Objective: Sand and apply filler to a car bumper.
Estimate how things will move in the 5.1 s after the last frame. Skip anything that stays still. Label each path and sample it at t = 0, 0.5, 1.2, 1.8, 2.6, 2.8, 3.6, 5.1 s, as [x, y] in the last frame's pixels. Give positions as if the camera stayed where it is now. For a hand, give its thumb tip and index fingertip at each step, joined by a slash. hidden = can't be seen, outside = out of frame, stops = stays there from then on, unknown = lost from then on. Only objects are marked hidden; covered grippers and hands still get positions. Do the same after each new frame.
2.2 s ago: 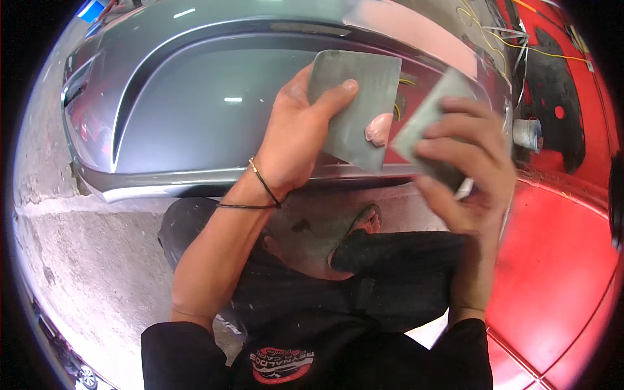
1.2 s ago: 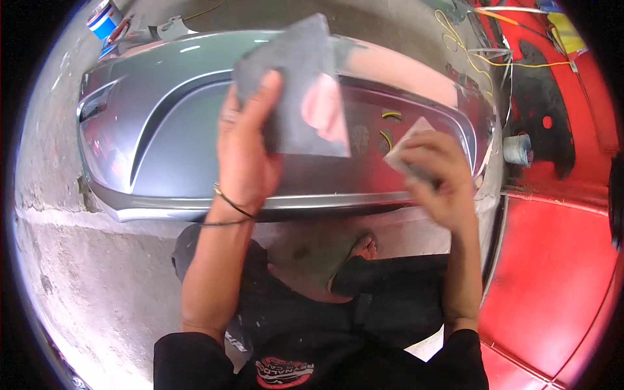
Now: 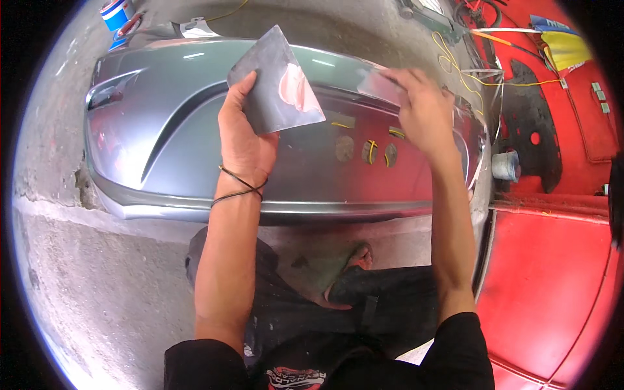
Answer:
thin metal filler spreader: [394, 82] [399, 72] [393, 69] [403, 105] [410, 81] [400, 106] [422, 90] [404, 65]
right hand: [404, 94]/[387, 78] [408, 78]/[392, 65] [404, 73]/[388, 62] [418, 114]/[397, 96] [420, 95]/[403, 75] [417, 118]/[399, 96] [423, 102]/[408, 88] [409, 71]/[403, 63]

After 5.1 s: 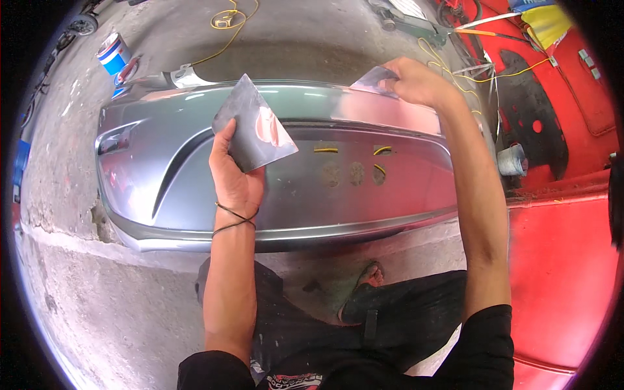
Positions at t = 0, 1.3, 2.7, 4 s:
metal plate with pink filler blob: [253, 127] [250, 128] [336, 168] [438, 155]
thin metal filler spreader: [376, 82] [397, 102] [461, 157] [471, 175]
left hand: [226, 124]/[237, 115] [226, 123]/[238, 115] [318, 158]/[324, 150] [438, 154]/[426, 136]
right hand: [381, 87]/[376, 80] [408, 114]/[391, 96] [458, 173]/[460, 144] [467, 195]/[466, 188]

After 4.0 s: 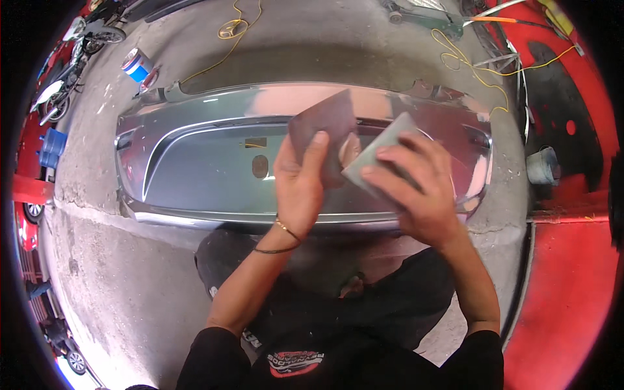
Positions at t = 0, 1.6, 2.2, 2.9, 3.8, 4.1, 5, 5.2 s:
metal plate with pink filler blob: [325, 136] [203, 113] [204, 112] [203, 113] [199, 117] [203, 115] [201, 116] [206, 113]
thin metal filler spreader: [387, 161] [352, 90] [347, 73] [370, 74] [364, 136] [390, 93] [369, 147] [404, 101]
left hand: [314, 134]/[312, 117] [183, 117]/[197, 101] stops
right hand: [389, 189]/[367, 175] [366, 99]/[345, 86] [356, 78]/[353, 65] [377, 77]/[377, 76] [379, 137]/[360, 124] [399, 103]/[381, 89] [396, 150]/[373, 131] [408, 113]/[391, 95]

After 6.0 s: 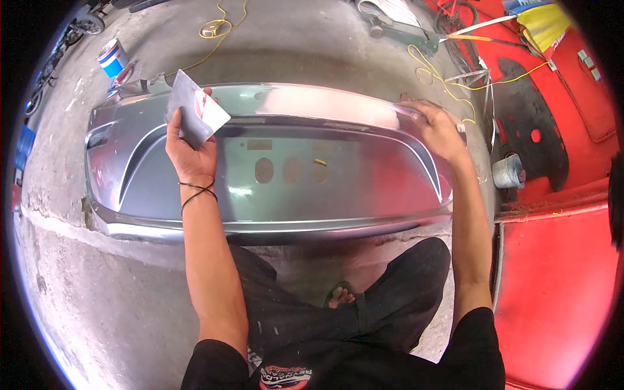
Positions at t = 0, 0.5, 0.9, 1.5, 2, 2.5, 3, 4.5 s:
metal plate with pink filler blob: [196, 110] [196, 111] [185, 118] [239, 140] [427, 196] [455, 180] [468, 173] [448, 150]
thin metal filler spreader: [413, 111] [391, 171] [408, 188] [407, 221] [481, 216] [479, 200] [485, 184] [456, 212]
left hand: [176, 112]/[188, 95] [174, 115]/[188, 98] [171, 119]/[185, 101] [224, 138]/[236, 122] [428, 193]/[421, 185] [458, 176]/[448, 170] [471, 168]/[462, 159] [441, 135]/[438, 127]
right hand: [411, 115]/[400, 104] [398, 185]/[383, 167] [407, 205]/[402, 169] [436, 212]/[407, 199] [484, 229]/[476, 205] [474, 219]/[478, 200] [483, 200]/[482, 189] [461, 214]/[452, 209]

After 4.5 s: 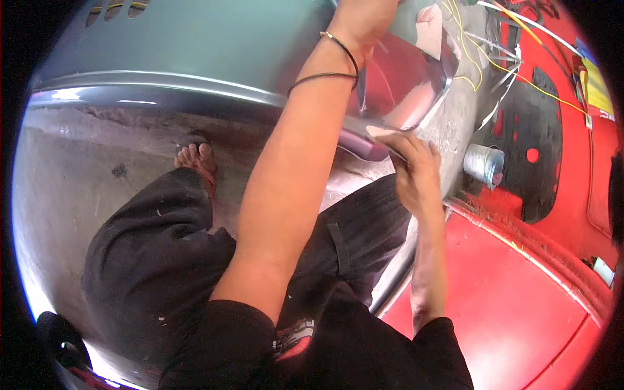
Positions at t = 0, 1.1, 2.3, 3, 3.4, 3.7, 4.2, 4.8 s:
metal plate with pink filler blob: [417, 27] [415, 17] [414, 19] [413, 15] stops
thin metal filler spreader: [392, 146] [402, 136] [397, 159] [391, 136] [389, 138] [399, 163] [399, 141] [414, 170]
right hand: [399, 155]/[385, 138] [406, 146]/[396, 130] [399, 168]/[392, 144] [398, 145]/[389, 128] [399, 151]/[386, 132] [408, 176]/[394, 152] [406, 154]/[397, 133] [421, 183]/[408, 156]

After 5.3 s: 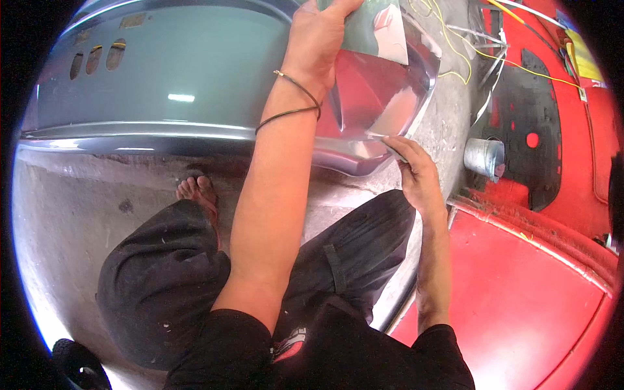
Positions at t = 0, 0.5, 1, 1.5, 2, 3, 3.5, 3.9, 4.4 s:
metal plate with pink filler blob: [371, 28] [367, 24] [368, 23] [373, 24] [436, 61] [352, 17] [356, 17] [350, 18] [338, 27]
thin metal filler spreader: [393, 149] [395, 172] [398, 164] [453, 137] [473, 135] [387, 182] [390, 174] [417, 174] [416, 197]
left hand: outside outside [356, 0]/outside [368, 1]/[369, 1] [438, 36]/[440, 28] outside outside outside [347, 14]/[340, 21]
right hand: [403, 162]/[387, 142] [412, 180]/[395, 162] [409, 179]/[391, 161] [456, 151]/[466, 127] [471, 141]/[476, 108] [401, 196]/[382, 170] [388, 188]/[387, 162] [421, 184]/[419, 166] [423, 209]/[421, 188]

